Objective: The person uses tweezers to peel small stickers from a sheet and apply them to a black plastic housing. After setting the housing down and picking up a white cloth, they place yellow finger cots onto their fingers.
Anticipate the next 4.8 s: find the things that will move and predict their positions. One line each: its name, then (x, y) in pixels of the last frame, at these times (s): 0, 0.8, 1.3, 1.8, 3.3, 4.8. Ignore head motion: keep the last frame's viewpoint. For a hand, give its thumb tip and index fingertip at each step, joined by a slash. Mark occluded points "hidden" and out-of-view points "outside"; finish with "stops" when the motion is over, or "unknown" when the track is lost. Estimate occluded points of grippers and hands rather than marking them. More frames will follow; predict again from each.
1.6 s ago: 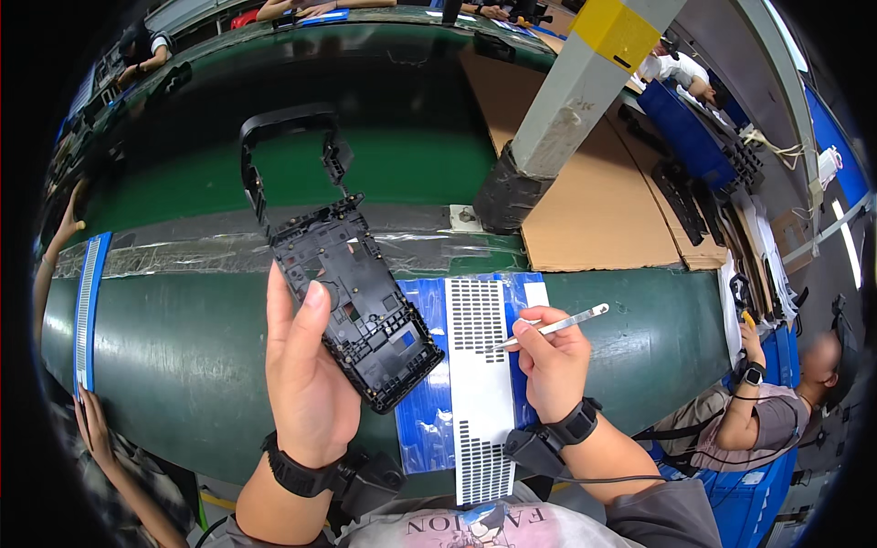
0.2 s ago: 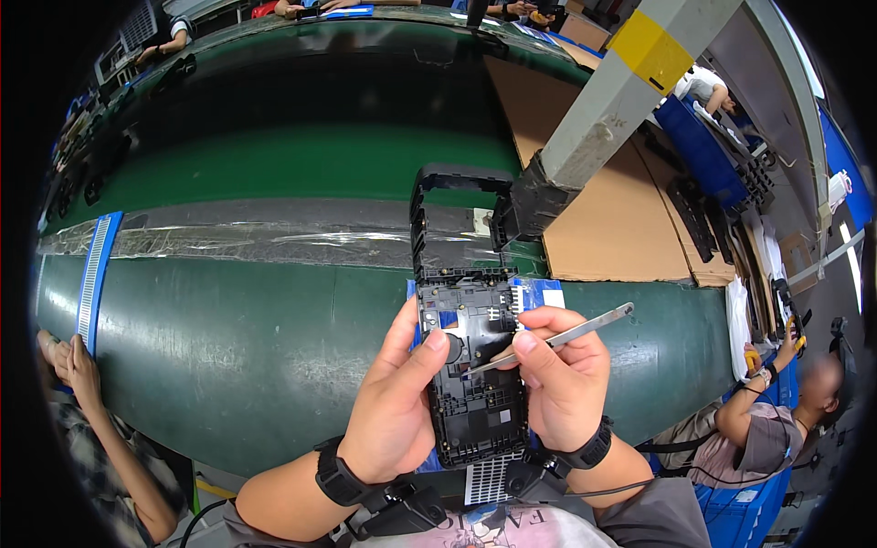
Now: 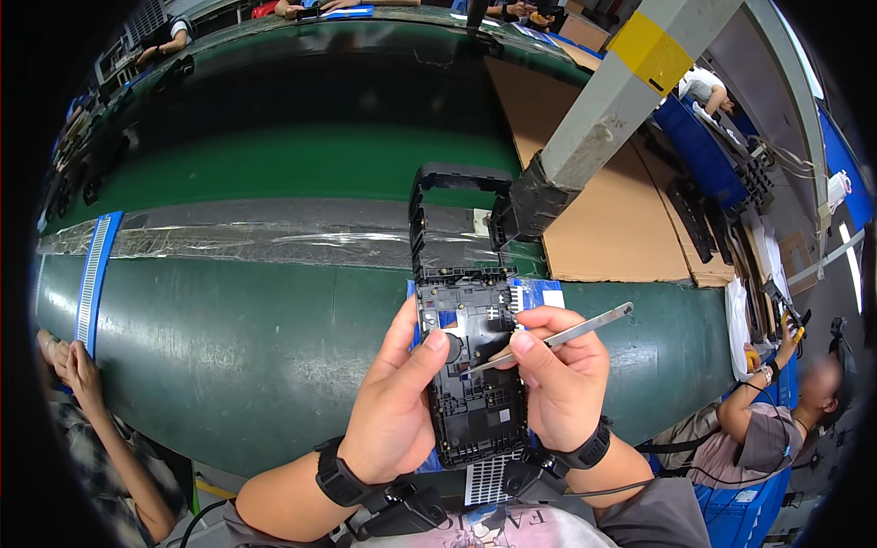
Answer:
black plastic housing: (443, 281) (387, 180) (76, 339) stops
black plastic housing: hidden hidden hidden hidden (279, 244) (371, 286)
metal tweezers: (554, 340) (654, 357) (718, 259) hidden (566, 326) (556, 335)
right hand: (520, 343)/(523, 312) (643, 346)/(642, 334) (717, 275)/(713, 268) (705, 263)/(710, 256) (549, 314)/(524, 325) (518, 338)/(524, 323)

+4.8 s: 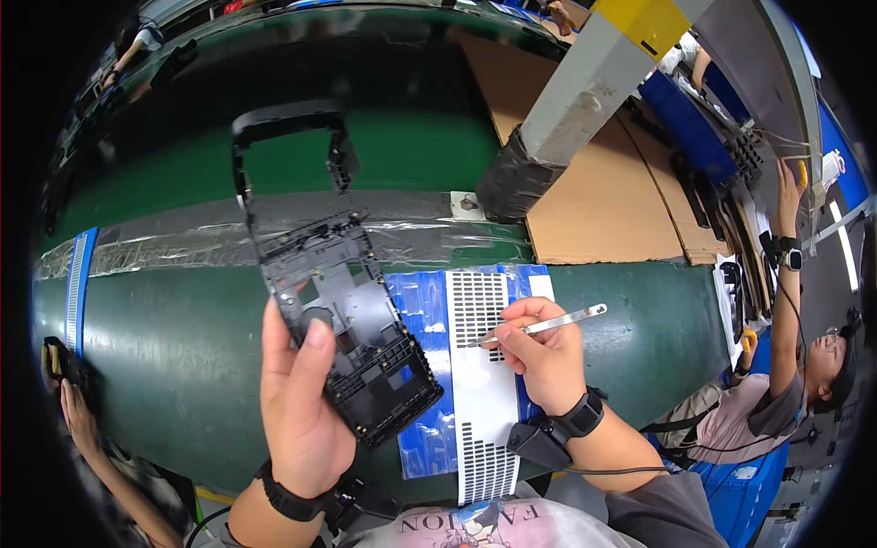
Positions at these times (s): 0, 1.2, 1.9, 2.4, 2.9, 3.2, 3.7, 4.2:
black plastic housing: (333, 290) (419, 316) (418, 314) (348, 290) (355, 298) (398, 310) (426, 325) (424, 323)
metal tweezers: (544, 325) (514, 377) (523, 373) (554, 322) (551, 323) (561, 357) (507, 352) (506, 353)
left hand: (313, 323)/(315, 270) (360, 335)/(390, 297) (406, 385)/(381, 297) (335, 353)/(311, 259) (310, 311)/(333, 269) (341, 322)/(365, 281) (361, 329)/(388, 291) (363, 330)/(385, 288)
right hand: (503, 330)/(509, 314) (473, 391)/(477, 353) (471, 397)/(465, 354) (517, 327)/(519, 317) (514, 325)/(516, 314) (527, 360)/(531, 339) (468, 361)/(468, 331) (461, 362)/(461, 333)

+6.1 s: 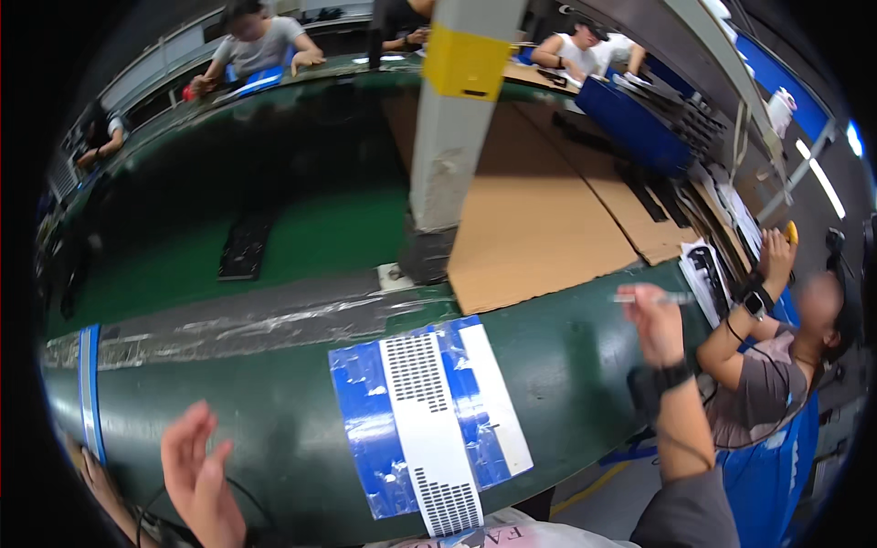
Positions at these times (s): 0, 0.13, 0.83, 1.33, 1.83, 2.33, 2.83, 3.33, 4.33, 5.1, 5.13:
black plastic housing: hidden hidden hidden hidden (376, 399) (276, 373) (316, 373) (317, 370) (345, 380) (314, 362) (309, 362)
metal tweezers: (654, 297) hidden hidden hidden hidden (498, 375) (494, 362) (496, 362) (433, 408) (495, 363) (498, 363)
left hand: (214, 465)/(195, 412) (230, 504)/(208, 472) (288, 520)/(267, 496) (290, 513)/(276, 487) (360, 533)/(399, 437) (263, 402)/(255, 346) (316, 413)/(274, 348) (286, 387)/(269, 347) (322, 399)/(314, 352) (336, 440)/(269, 349) (329, 434)/(264, 347)
right hand: (642, 295)/(635, 293) (660, 249)/(653, 255) (674, 223)/(676, 215) (684, 259)/(687, 253) (514, 512)/(495, 517) (485, 351)/(465, 378) (466, 367)/(472, 358) (466, 370)/(471, 359) (406, 418)/(409, 391) (469, 366)/(471, 354) (469, 366)/(471, 357)

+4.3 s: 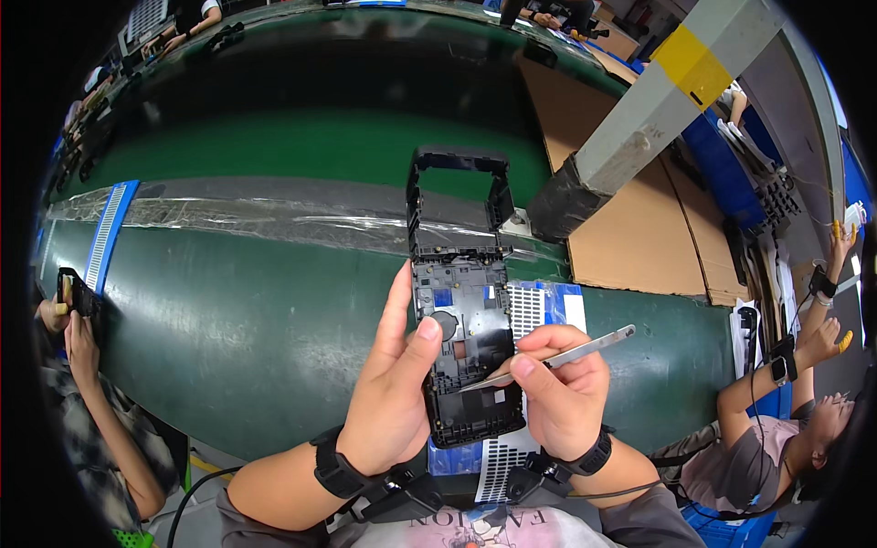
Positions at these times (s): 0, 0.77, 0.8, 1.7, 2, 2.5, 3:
black plastic housing: (463, 308) (443, 277) (441, 276) (428, 285) (451, 309) (473, 322) (474, 322)
metal tweezers: (551, 363) (599, 336) (596, 337) (589, 336) (603, 351) (559, 356) (558, 352)
left hand: (438, 324)/(423, 267) (450, 377)/(378, 247) (451, 368)/(374, 242) (383, 299)/(375, 249) (416, 315)/(412, 270) (435, 331)/(432, 282) (435, 333)/(436, 283)
right hand: (518, 368)/(528, 340) (575, 331)/(578, 321) (568, 332)/(571, 324) (562, 332)/(564, 320) (586, 350)/(586, 330) (532, 358)/(539, 327) (530, 356)/(535, 325)

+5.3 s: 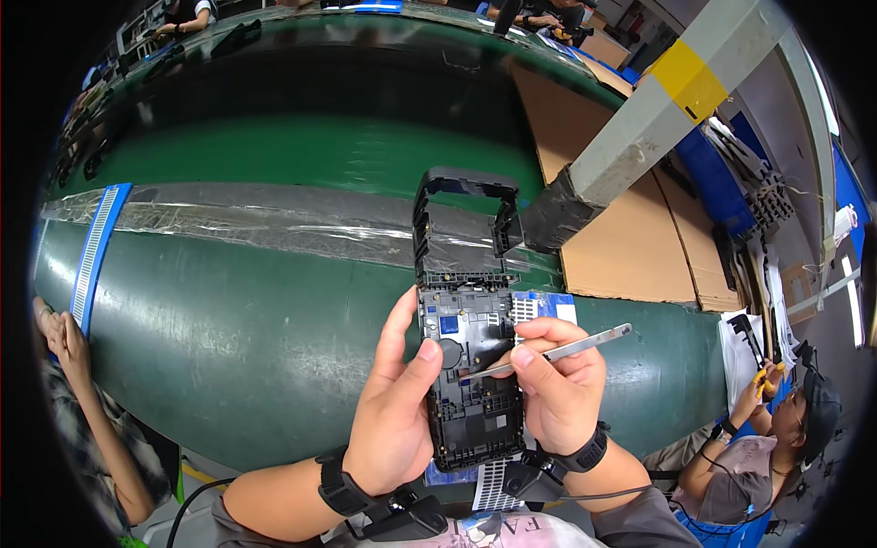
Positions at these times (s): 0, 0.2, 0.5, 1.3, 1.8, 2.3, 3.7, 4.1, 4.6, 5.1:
black plastic housing: (470, 329) (468, 329) (467, 326) (443, 300) (54, 318) stops
metal tweezers: (551, 355) (551, 356) (553, 355) (662, 368) (672, 411) (645, 398) (702, 309) (692, 308) (697, 346) (570, 377)
left hand: (433, 344)/(428, 288) (438, 350)/(428, 288) (455, 362)/(429, 288) (414, 291)/(437, 256) (411, 308)/(409, 275) (378, 301)/(378, 276) (303, 451)/(298, 433) (306, 445)/(301, 427) (310, 437)/(307, 428) (206, 406)/(213, 383)
right hand: (520, 357)/(525, 325) (518, 354)/(523, 324) (519, 358)/(525, 325) (651, 359)/(648, 343) (662, 401)/(661, 392) (631, 387)/(628, 378) (688, 296)/(687, 285) (685, 297)/(682, 289) (698, 327)/(680, 313) (602, 389)/(600, 342)

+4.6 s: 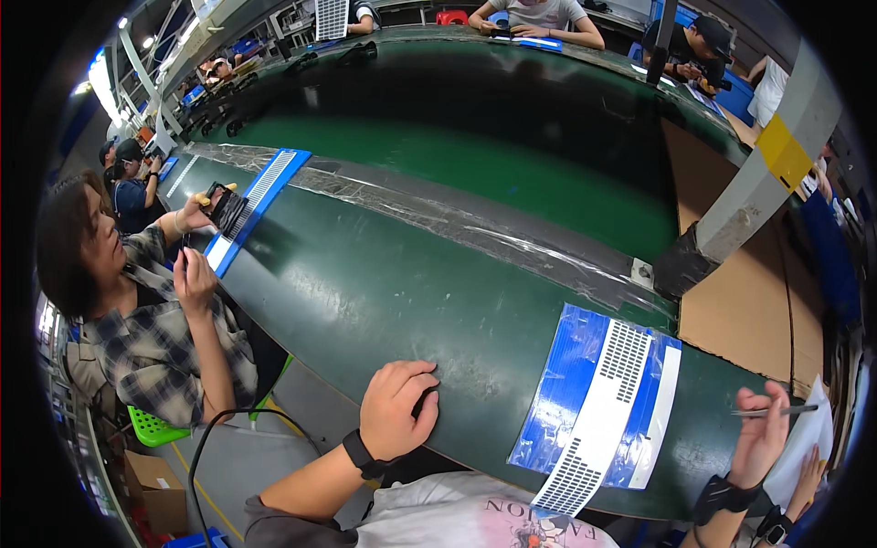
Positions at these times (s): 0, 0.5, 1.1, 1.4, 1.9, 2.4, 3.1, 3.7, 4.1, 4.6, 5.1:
metal tweezers: (773, 411) (662, 412) stops
left hand: (429, 394)/(432, 385) (349, 339)/(365, 323) (366, 349)/(368, 334) (366, 369)/(371, 356) (390, 498)/(380, 481) (404, 464)/(396, 444) (417, 448)/(422, 428) (423, 440)/(432, 428) (386, 487)/(419, 470) (368, 347)/(356, 316) (250, 305)/(270, 279)
right hand: (780, 398)/(769, 381) (684, 438)/(695, 390) outside/(589, 541) (571, 539)/(578, 533) (568, 536)/(568, 533) (574, 523)/(572, 522) (574, 539)/(576, 537) outside (731, 427)/(735, 418) (701, 416)/(702, 414) outside

